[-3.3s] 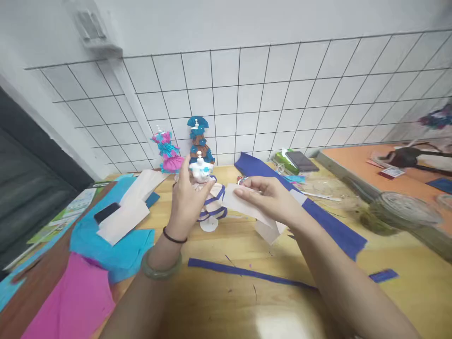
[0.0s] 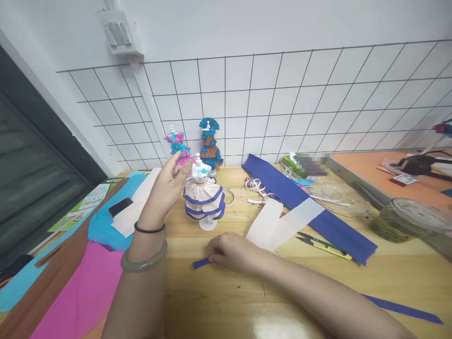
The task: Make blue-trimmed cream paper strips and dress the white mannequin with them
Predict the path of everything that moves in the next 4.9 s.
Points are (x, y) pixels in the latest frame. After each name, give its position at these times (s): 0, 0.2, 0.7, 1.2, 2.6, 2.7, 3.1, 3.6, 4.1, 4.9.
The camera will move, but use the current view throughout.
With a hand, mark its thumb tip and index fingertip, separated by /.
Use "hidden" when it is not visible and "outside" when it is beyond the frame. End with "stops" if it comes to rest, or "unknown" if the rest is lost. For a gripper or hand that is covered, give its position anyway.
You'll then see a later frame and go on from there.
cream paper strip: (277, 226) (277, 226) (290, 246) (291, 233) (283, 212) (283, 208) (277, 202) (283, 222) (303, 219) (287, 231)
thin roll of white tape: (227, 197) (227, 197) (227, 197) (227, 197) (227, 197) (227, 197) (227, 197) (227, 197) (227, 197) (238, 192)
left hand: (192, 162)/(184, 150) (181, 156)/(172, 144) (225, 185)/(230, 174) (283, 253)/(284, 238) (281, 232)/(275, 203) (275, 226)/(267, 198) (261, 214)/(256, 191) (264, 236)/(275, 230) (278, 262)/(271, 241) (230, 203)/(228, 191)
right hand: (214, 260)/(213, 264) (213, 254)/(210, 255) (276, 232)/(271, 234) (314, 230)/(297, 223) (312, 183)/(301, 182) (319, 177)/(307, 175) (353, 175)/(341, 170) (345, 202)/(330, 193) (244, 204)/(238, 204) (243, 203)/(242, 204)

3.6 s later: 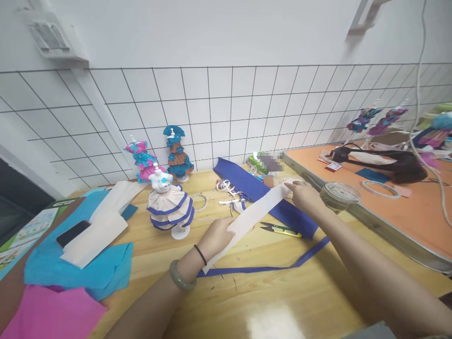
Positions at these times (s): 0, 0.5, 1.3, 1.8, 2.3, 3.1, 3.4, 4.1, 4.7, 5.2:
cream paper strip: (249, 218) (257, 212) (245, 225) stops
thin roll of white tape: (198, 201) (198, 201) (207, 196) (228, 178) (237, 173) (243, 173) (240, 176) (229, 196) (217, 223) (215, 227)
left hand: (231, 234)/(241, 226) (238, 256)/(235, 238) (180, 211)/(184, 199) (209, 209)/(203, 189) (201, 201)/(204, 203) (212, 204)/(212, 199) (213, 204)/(214, 204) (196, 211)/(195, 221) (178, 243)/(171, 259) (170, 252)/(163, 270)
right hand: (294, 192)/(284, 185) (213, 207)/(208, 207) (212, 206)/(212, 207) (228, 200)/(221, 196) (234, 196)/(229, 192) (237, 193)/(233, 192) (236, 193)/(233, 191) (225, 205)/(225, 201) (212, 231)/(210, 226) (210, 239)/(207, 234)

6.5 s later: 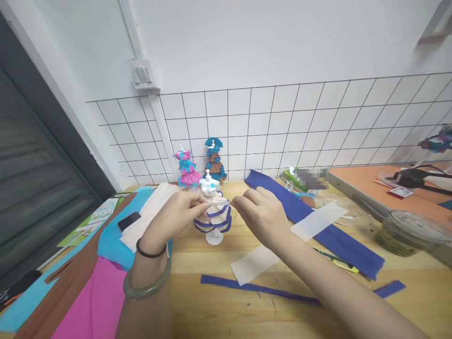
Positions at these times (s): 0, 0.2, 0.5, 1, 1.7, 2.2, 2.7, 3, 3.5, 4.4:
left hand: (211, 204)/(208, 215) (210, 203)/(208, 213) (220, 217)/(216, 228) (210, 205)/(206, 214) (204, 201)/(197, 208) (205, 208)/(194, 214) (213, 220)/(203, 229) (211, 218)/(205, 225) (205, 201)/(203, 207) (206, 199)/(200, 206)
right hand: (237, 203)/(238, 205) (237, 206)/(236, 206) (251, 215)/(243, 206) (238, 201)/(241, 204) (228, 199)/(236, 203) (232, 205)/(238, 210) (244, 222)/(244, 223) (243, 216)/(244, 216) (228, 201)/(233, 203) (226, 202)/(235, 205)

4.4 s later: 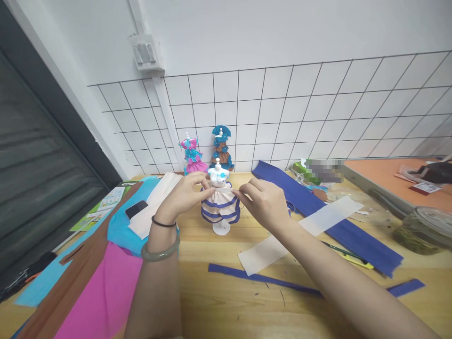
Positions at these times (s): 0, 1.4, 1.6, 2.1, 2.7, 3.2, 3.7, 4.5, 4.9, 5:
white mannequin in blue-trimmed cream skirt: (220, 198) (221, 199) (221, 199) (223, 199) (228, 199) stops
left hand: (216, 189)/(210, 196) (216, 189)/(212, 194) (216, 190)/(212, 195) (217, 189)/(215, 184) (222, 188)/(224, 183) (234, 189)/(223, 185) (224, 193)/(226, 183) (223, 191)/(226, 180) stops
right hand: (237, 192)/(246, 196) (233, 184)/(240, 187) (230, 185)/(238, 186) (229, 185)/(237, 184) (239, 185)/(247, 188) (238, 185)/(247, 188) (239, 184)/(243, 188) (237, 188)/(243, 187) (234, 184)/(238, 182) (233, 184)/(238, 181)

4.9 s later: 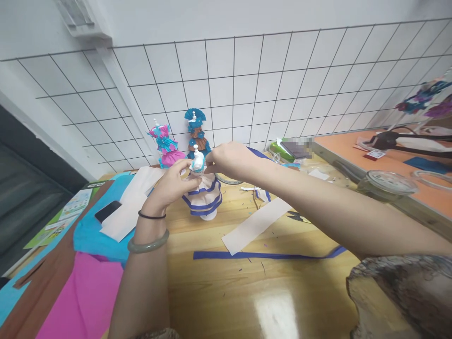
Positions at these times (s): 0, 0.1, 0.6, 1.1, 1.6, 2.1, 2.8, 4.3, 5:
right hand: (209, 171)/(213, 168) (208, 170)/(213, 167) (208, 170)/(212, 169) (214, 172)/(209, 175) (215, 170)/(223, 171) (210, 172)/(223, 170) (209, 172)/(218, 169) (209, 174)/(218, 173) (209, 187)/(222, 182)

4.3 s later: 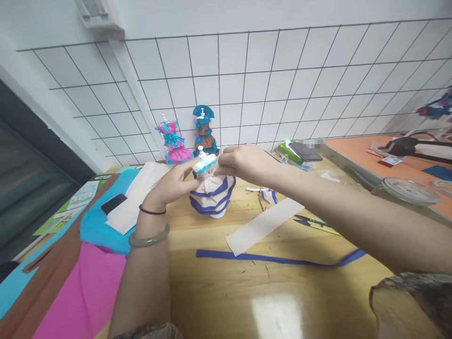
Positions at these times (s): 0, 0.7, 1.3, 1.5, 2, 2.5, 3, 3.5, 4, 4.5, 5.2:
white mannequin in blue-trimmed cream skirt: hidden (212, 192) (215, 193) (218, 190) (220, 187) (221, 185) (221, 185) (222, 184) (222, 185) (223, 185) (225, 183)
right hand: (217, 172)/(225, 171) (217, 185)/(230, 181) (222, 188)/(240, 181) (221, 178)/(244, 179) (224, 172)/(247, 176) (222, 168)/(245, 176) (223, 170)/(243, 177) (232, 171)/(245, 178) (233, 170)/(239, 176) (232, 170)/(232, 174) (231, 171)/(232, 174)

